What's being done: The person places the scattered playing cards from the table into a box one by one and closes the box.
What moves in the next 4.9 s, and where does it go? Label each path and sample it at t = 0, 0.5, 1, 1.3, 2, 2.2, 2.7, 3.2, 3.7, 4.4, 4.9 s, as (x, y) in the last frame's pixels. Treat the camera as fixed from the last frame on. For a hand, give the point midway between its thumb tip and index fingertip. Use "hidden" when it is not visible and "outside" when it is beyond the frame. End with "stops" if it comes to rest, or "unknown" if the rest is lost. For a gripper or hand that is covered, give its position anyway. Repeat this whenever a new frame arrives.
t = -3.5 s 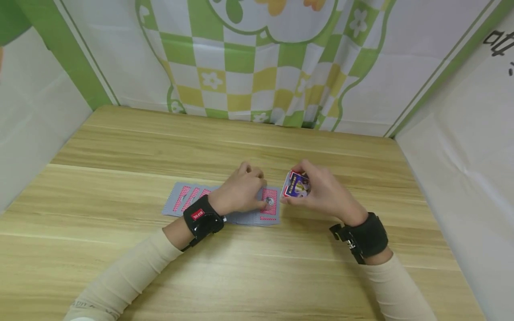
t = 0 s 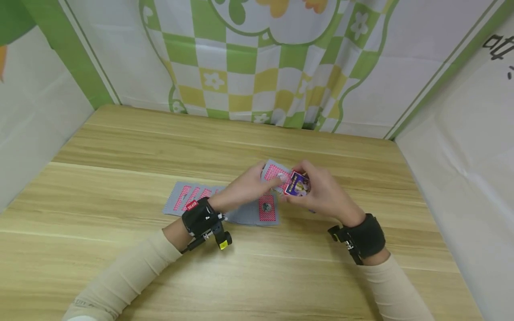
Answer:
red-backed playing card: (267, 209) (267, 209) (267, 209) (267, 209) (267, 209) (267, 209) (268, 202) (266, 201) (262, 165) (273, 175) (278, 177)
left hand: (275, 176) (266, 176) (275, 186) (272, 180) (260, 202) (260, 202) (261, 198) (260, 197) (257, 168) (269, 176) (276, 178)

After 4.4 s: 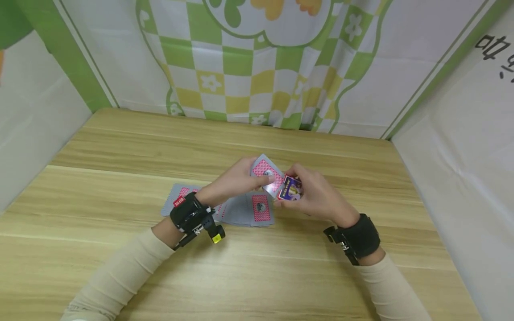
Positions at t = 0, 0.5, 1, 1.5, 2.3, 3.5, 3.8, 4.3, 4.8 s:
red-backed playing card: (269, 176) (274, 177) (279, 183) hidden hidden hidden hidden hidden hidden
red-backed playing card: (261, 208) (261, 208) (261, 208) (261, 208) (261, 208) (261, 196) (258, 169) (263, 175) (267, 177)
left hand: (265, 176) (273, 178) (262, 173) (268, 186) (256, 189) (254, 194) (253, 169) (256, 174) (261, 176)

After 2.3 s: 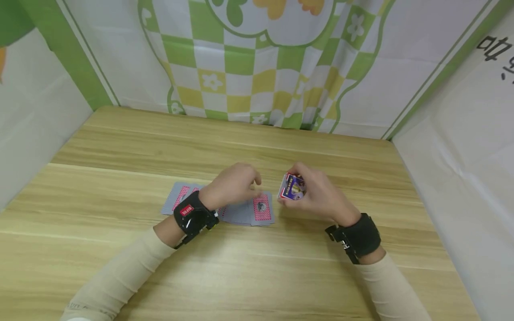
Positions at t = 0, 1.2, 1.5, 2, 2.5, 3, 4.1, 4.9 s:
red-backed playing card: (262, 207) (262, 196) (260, 168) (264, 174) (268, 176) (277, 182) hidden hidden
left hand: (257, 189) (255, 193) (254, 169) (257, 174) (262, 175) (262, 173) (265, 180) (251, 200)

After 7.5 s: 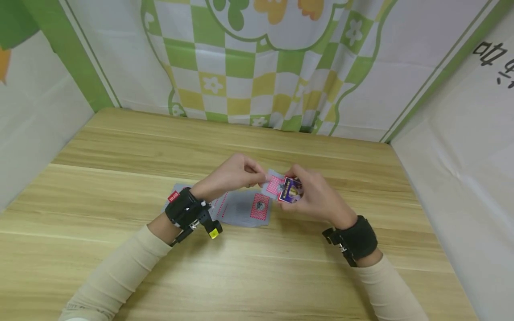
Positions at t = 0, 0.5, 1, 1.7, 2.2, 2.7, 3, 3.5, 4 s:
red-backed playing card: (260, 207) (260, 207) (260, 207) (257, 207) (255, 199) (258, 179) (260, 176) (269, 176) (278, 183)
left hand: (261, 179) (266, 186) (259, 205) (254, 205) (253, 197) (254, 177) (256, 174) (264, 172) (268, 176)

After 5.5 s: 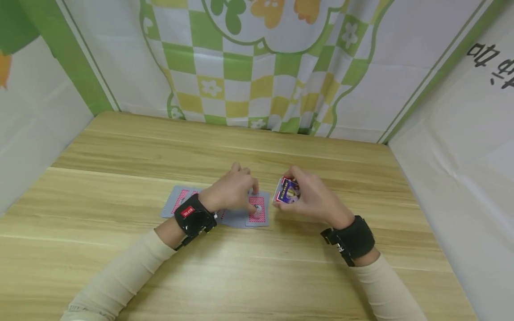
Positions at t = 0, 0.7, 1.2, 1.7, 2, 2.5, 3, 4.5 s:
red-backed playing card: (257, 210) (257, 210) (258, 211) (256, 176) (260, 180) (267, 180) (274, 185) hidden
left hand: (250, 204) (251, 205) (252, 208) (254, 177) (256, 179) (265, 179) (256, 171) (254, 199)

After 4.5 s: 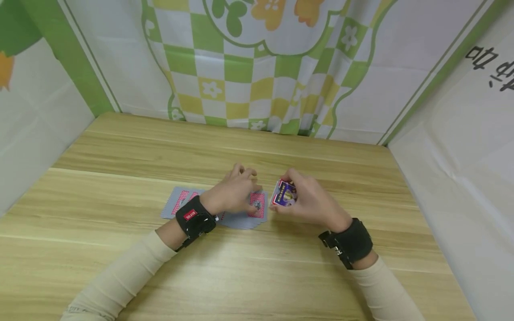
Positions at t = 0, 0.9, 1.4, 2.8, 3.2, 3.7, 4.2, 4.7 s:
red-backed playing card: (257, 205) (254, 193) (260, 180) (271, 185) (275, 187) hidden hidden hidden
left hand: (254, 200) (250, 192) (254, 179) (266, 185) (259, 179) (266, 191) (254, 193) (251, 204)

